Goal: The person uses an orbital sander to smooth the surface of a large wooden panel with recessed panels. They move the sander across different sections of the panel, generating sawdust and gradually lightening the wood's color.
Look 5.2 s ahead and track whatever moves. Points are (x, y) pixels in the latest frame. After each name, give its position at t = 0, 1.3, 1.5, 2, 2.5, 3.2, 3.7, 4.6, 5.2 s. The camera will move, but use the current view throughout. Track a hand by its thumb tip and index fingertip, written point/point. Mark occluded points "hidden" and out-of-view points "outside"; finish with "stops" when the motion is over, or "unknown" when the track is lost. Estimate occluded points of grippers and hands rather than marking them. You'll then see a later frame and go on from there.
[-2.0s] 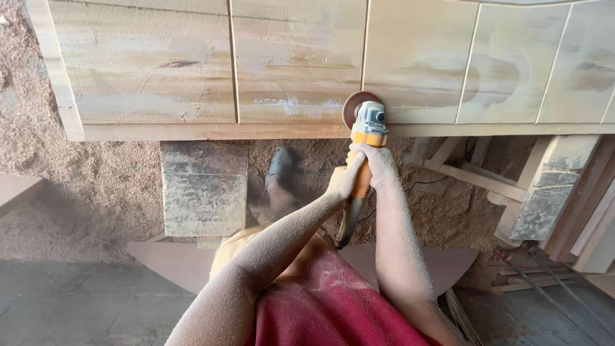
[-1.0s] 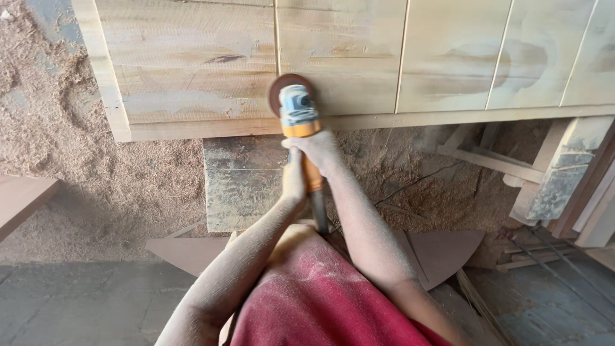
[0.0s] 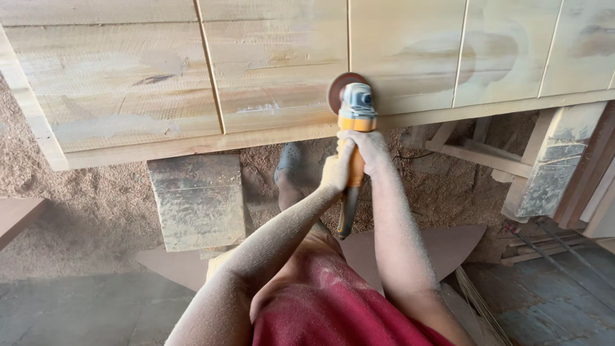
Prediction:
orange and silver disc sander: (357, 129) (280, 141) (333, 140) (339, 117) (291, 112) (255, 115) (356, 89) (271, 92) (314, 96)
left hand: (349, 142)/(357, 161) (273, 156)/(299, 159) (326, 152)/(343, 171) (333, 129)/(340, 152) (285, 127)/(304, 146) (247, 135)/(273, 136) (348, 103)/(360, 121) (265, 106)/(289, 124) (306, 111)/(331, 127)
right hand: (343, 136)/(344, 132) (263, 159)/(271, 145) (318, 150)/(322, 142) (324, 121)/(327, 118) (271, 120)/(276, 118) (242, 133)/(251, 120) (342, 95)/(344, 96) (247, 100)/(254, 99) (298, 111)/(306, 102)

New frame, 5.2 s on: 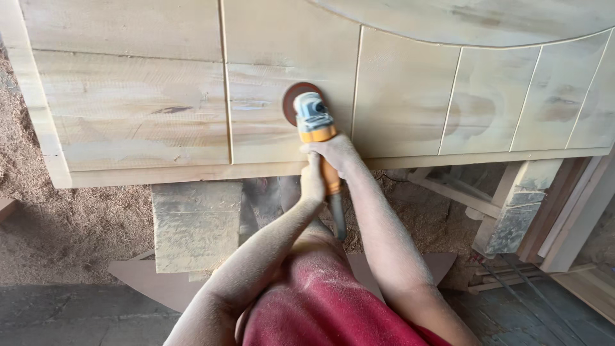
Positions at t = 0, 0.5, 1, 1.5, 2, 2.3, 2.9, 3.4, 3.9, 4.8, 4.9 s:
orange and silver disc sander: (319, 138) (353, 131) (313, 130) (252, 145) (363, 161) (304, 154) (353, 159) (264, 139) (353, 133) (265, 134) (293, 139)
left hand: (310, 151)/(331, 165) (347, 143)/(353, 161) (306, 142)/(322, 157) (245, 165)/(268, 159) (354, 171)/(357, 188) (295, 165)/(313, 178) (345, 170)/(354, 188) (260, 160)/(282, 157) (344, 146)/(349, 166) (259, 151)/(282, 150) (285, 155)/(307, 159)
right hand: (304, 152)/(311, 143) (340, 137)/(341, 134) (298, 137)/(301, 134) (240, 163)/(250, 149) (349, 163)/(348, 160) (288, 166)/(295, 157) (339, 167)/(342, 160) (259, 160)/(268, 148) (338, 139)/(337, 137) (253, 149)/(261, 138) (279, 156)/(288, 143)

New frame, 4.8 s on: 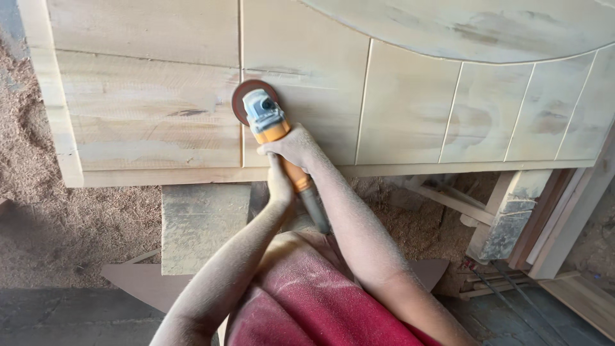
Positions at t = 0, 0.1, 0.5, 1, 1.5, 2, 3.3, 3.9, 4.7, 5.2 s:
orange and silver disc sander: (275, 136) (301, 142) (340, 153) (323, 163) (289, 156) (356, 144) (361, 110) (270, 97) (358, 106) (276, 97)
left hand: (268, 153)/(289, 152) (293, 157)/(313, 161) (331, 165)/(339, 180) (314, 175)/(328, 184) (278, 174)/(299, 171) (347, 155)/(350, 171) (352, 120)/(359, 140) (258, 114)/(283, 123) (351, 116)/(357, 136) (267, 115)/(291, 122)
right hand: (264, 151)/(271, 140) (288, 158)/(296, 145) (328, 159)/(330, 154) (310, 173)/(315, 164) (283, 173)/(289, 162) (344, 149)/(344, 148) (349, 115)/(350, 114) (253, 108)/(260, 99) (345, 110)/(345, 109) (259, 106)/(267, 98)

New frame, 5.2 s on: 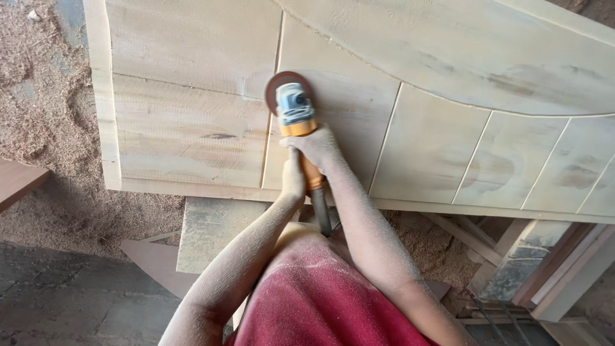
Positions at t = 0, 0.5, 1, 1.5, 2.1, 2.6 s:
orange and silver disc sander: (300, 132) (334, 145) (308, 141) (355, 151) (363, 168) (371, 136)
left hand: (290, 147)/(311, 153) (323, 155)/(339, 166) (298, 155)/(316, 154) (346, 162)/(354, 177) (356, 180)/(358, 187) (364, 147)/(372, 165)
right hand: (283, 142)/(292, 133) (318, 153)/(324, 144) (297, 154)/(305, 145) (340, 156)/(343, 152) (351, 173)/(354, 166) (357, 142)/(359, 140)

